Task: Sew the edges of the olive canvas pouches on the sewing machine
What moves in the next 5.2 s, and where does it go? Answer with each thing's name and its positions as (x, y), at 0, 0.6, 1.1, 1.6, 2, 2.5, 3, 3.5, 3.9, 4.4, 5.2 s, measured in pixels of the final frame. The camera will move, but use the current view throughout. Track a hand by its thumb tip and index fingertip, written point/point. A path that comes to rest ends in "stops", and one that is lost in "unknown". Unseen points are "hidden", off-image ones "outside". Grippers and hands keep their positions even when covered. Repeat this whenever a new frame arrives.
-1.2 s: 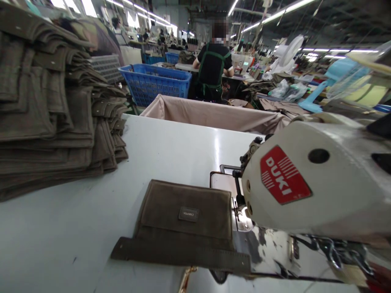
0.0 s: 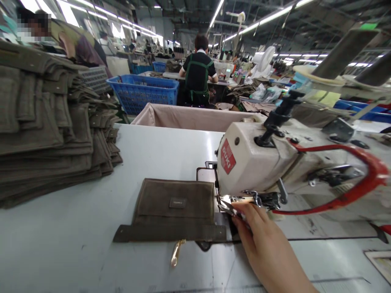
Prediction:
olive canvas pouch with gold zipper pull: (174, 212) (174, 212) (174, 212) (174, 212) (174, 212) (174, 212) (174, 212) (174, 212) (174, 212) (174, 212) (123, 210)
pink thread snips: (235, 212) (273, 235) (354, 285) (354, 285) (354, 285) (354, 285) (354, 285) (354, 285) (354, 285) (325, 259) (310, 241)
metal bobbin case with bobbin: hidden outside hidden hidden hidden hidden hidden hidden hidden outside (97, 241)

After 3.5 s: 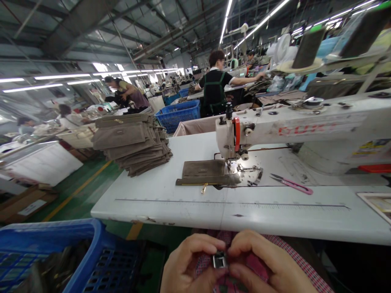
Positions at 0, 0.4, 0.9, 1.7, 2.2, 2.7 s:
olive canvas pouch with gold zipper pull: (203, 173) (203, 173) (203, 173) (177, 173) stops
pink thread snips: (292, 184) (292, 184) (287, 182) (291, 182) (271, 205) hidden
metal bobbin case with bobbin: (219, 260) (219, 250) (198, 204) (170, 183) (202, 208) (201, 213)
left hand: (223, 272)/(217, 257) (223, 261)/(217, 247) (202, 202)/(203, 199) (174, 184)/(175, 180) (207, 208)/(205, 200) (202, 217)/(201, 209)
right hand: (237, 268)/(232, 267) (243, 252)/(241, 259) (290, 193)/(286, 189) (299, 191)/(292, 183) (260, 204)/(248, 215) (240, 231)/(233, 234)

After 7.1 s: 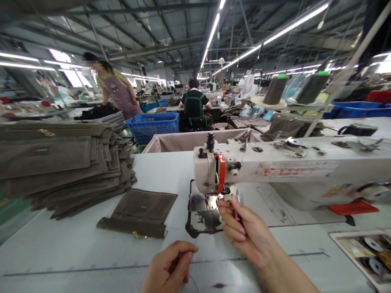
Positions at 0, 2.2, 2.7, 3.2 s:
pink thread snips: (237, 210) hidden (238, 219) (280, 219)
left hand: (195, 252)/(197, 252) (185, 241)/(194, 222) (211, 229)/(228, 212) (216, 216)/(219, 219)
right hand: (232, 199)/(223, 204) (208, 195)/(216, 207) (224, 217)/(226, 229) (270, 230)/(260, 215)

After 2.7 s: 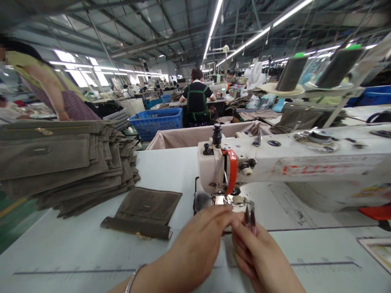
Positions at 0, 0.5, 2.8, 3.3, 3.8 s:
pink thread snips: (250, 221) (299, 222) (234, 216) (234, 216) (237, 217)
left hand: (220, 233)/(238, 215) (224, 216)/(228, 220) (212, 196)/(212, 198) stops
right hand: (234, 220)/(236, 232) (288, 235)/(275, 217) unknown

